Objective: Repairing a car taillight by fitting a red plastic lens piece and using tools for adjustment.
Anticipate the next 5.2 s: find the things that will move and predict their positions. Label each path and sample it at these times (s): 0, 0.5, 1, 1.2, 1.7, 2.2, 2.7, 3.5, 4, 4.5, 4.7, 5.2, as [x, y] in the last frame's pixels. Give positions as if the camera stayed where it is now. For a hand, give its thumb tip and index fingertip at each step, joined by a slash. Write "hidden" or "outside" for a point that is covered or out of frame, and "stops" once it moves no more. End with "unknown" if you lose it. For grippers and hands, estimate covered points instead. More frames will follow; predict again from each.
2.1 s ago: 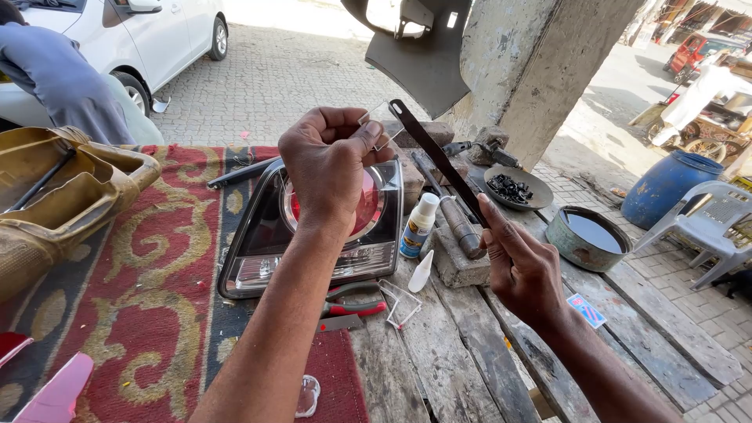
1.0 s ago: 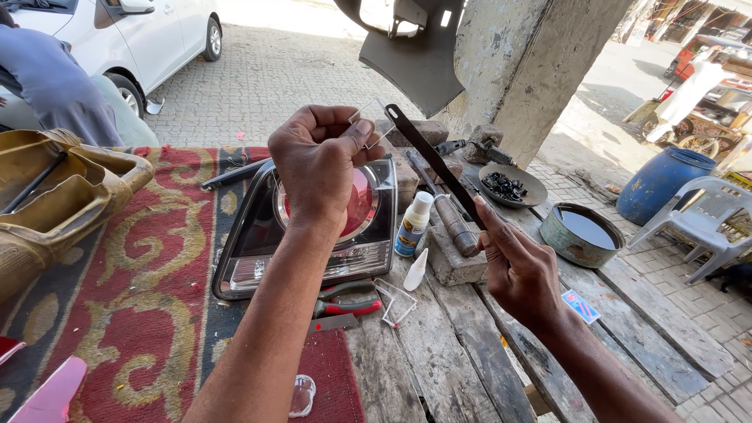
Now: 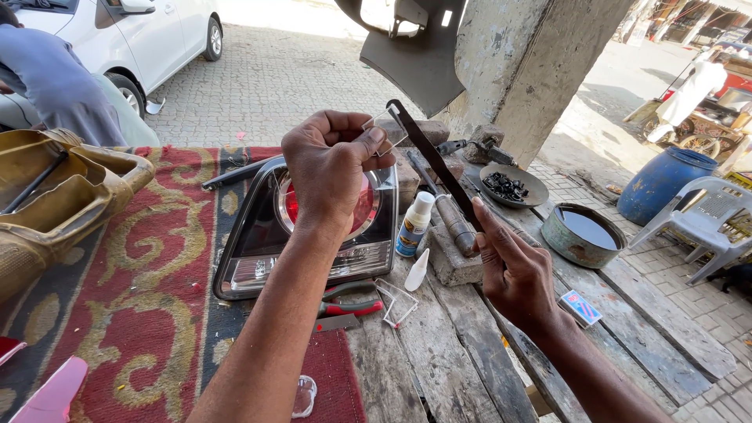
clear plastic lens piece: [385, 132] [379, 128] [388, 135] [391, 139] [397, 141] [388, 143] [390, 141] [409, 152] [391, 145] [384, 144] [368, 140] [294, 174]
long black hacksaw blade: [436, 163] [472, 161] [448, 177] [448, 175] [449, 173] [449, 186] [448, 202] stops
left hand: [380, 130]/[373, 122] [373, 119]/[366, 111] [382, 130]/[376, 120] [386, 134]/[378, 125] [395, 139]/[385, 129] [387, 138]/[376, 128] [390, 138]/[379, 130] [411, 150]/[401, 140] [396, 139]/[387, 132] [387, 136]/[377, 124] [355, 122]/[356, 116] [268, 148]/[274, 144]
right hand: [485, 238]/[473, 202] [505, 230]/[500, 190] [460, 186]/[455, 180] [459, 195]/[458, 197] [465, 179]/[460, 189] [424, 101]/[411, 105] [426, 111]/[413, 117] [423, 164]/[420, 159] [401, 174]/[394, 115] [391, 169]/[388, 115] [375, 165]/[374, 117] [305, 194]/[298, 153]

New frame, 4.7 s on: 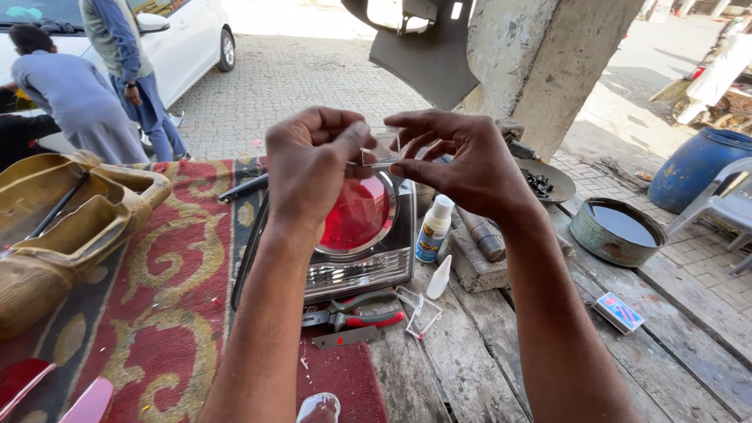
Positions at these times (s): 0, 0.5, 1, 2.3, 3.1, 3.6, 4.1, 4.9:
clear plastic lens piece: [381, 147] [306, 186] stops
left hand: [366, 128]/[367, 123] [278, 161]/[284, 156] [287, 185]/[289, 183] [285, 184]/[288, 179] [294, 199]/[288, 180] stops
right hand: [389, 173]/[385, 123] [318, 206]/[309, 164] [313, 207]/[304, 169] stops

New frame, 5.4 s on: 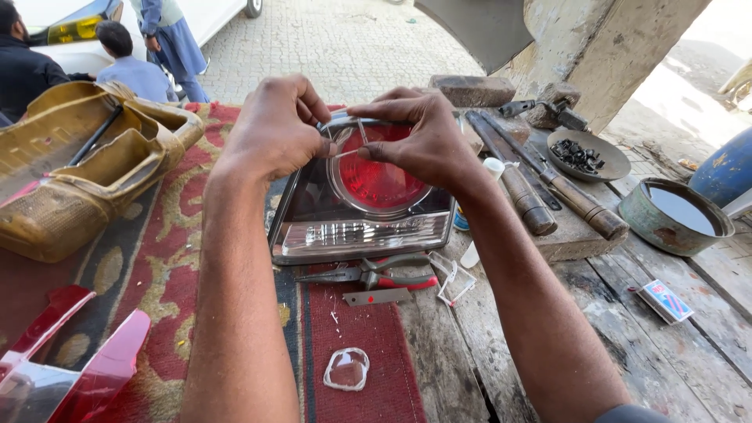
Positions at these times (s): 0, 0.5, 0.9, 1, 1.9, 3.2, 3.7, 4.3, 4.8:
left hand: [333, 152]/[328, 126] [335, 152]/[328, 122] [335, 149]/[330, 120] [335, 148]/[329, 118] [345, 156]/[330, 126] [323, 149]/[331, 118] [350, 137]/[329, 114] [356, 130]/[339, 122] [356, 130]/[336, 120]
right hand: [353, 155]/[350, 110] [358, 160]/[352, 111] [358, 159]/[352, 110] [358, 159]/[352, 110] [361, 154]/[353, 112] [358, 153]/[350, 106] [356, 153]/[349, 109] [370, 128]/[355, 102] [369, 122]/[353, 106]

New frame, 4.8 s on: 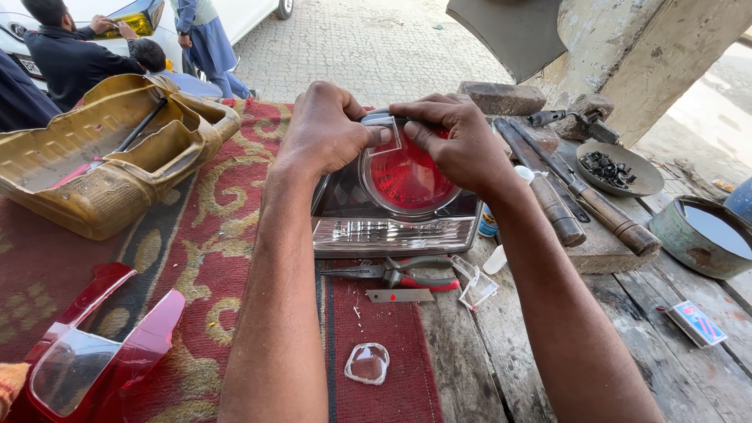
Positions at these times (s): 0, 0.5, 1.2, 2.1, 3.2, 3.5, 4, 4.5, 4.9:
right hand: [403, 126]/[389, 110] [407, 125]/[388, 110] [388, 152]/[384, 113] [386, 154]/[384, 111] [423, 202]/[379, 224] [379, 314]/[363, 294] [377, 295]/[368, 284] [378, 294]/[371, 293] [404, 298]/[398, 300]

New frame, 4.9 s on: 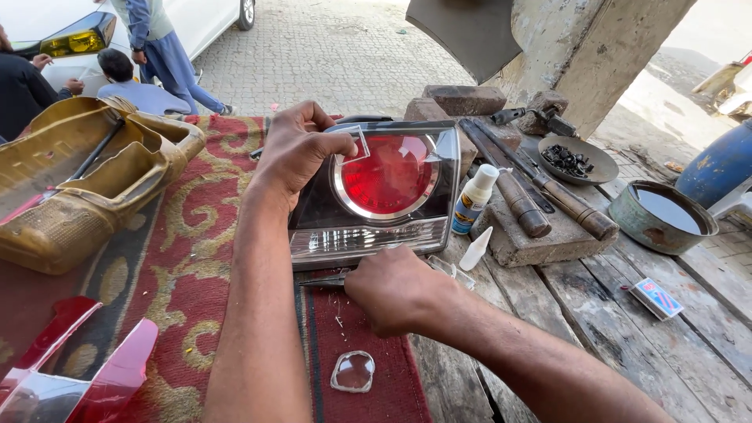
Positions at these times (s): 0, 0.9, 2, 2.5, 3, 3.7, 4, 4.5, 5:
snap-off utility knife blade: hidden [372, 112] [360, 120] [353, 122] [373, 113] [378, 109] [371, 115] [367, 116] [364, 117]
left hand: [354, 145]/[340, 130] [351, 147]/[338, 128] [355, 145]/[337, 127] [352, 138]/[349, 124] [352, 140]/[354, 135] [329, 105]/[330, 141] [305, 100]/[348, 120] [322, 141]/[349, 122] [328, 151]/[349, 131]
right hand: [382, 301]/[377, 303] [370, 112]/[350, 97] [354, 124]/[352, 112] [345, 123]/[343, 111] [369, 143]/[354, 129] [360, 159]/[353, 123] [356, 159]/[347, 127] stops

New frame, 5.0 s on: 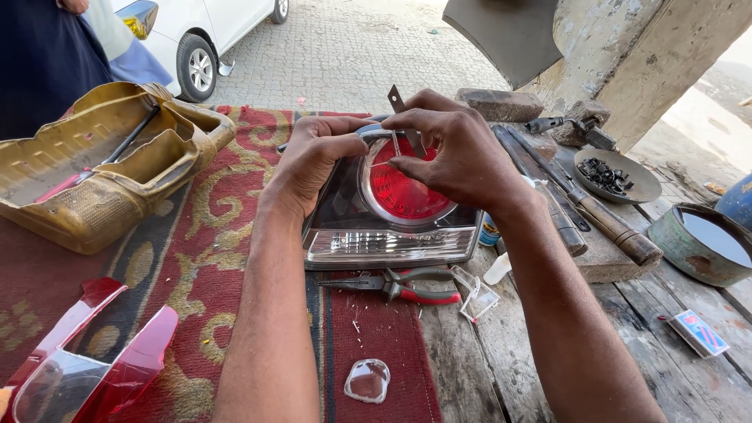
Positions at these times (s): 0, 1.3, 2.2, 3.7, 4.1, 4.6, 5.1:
left hand: [365, 153]/[387, 134] [374, 145]/[388, 130] [384, 162]/[392, 132] [389, 149]/[395, 134] stops

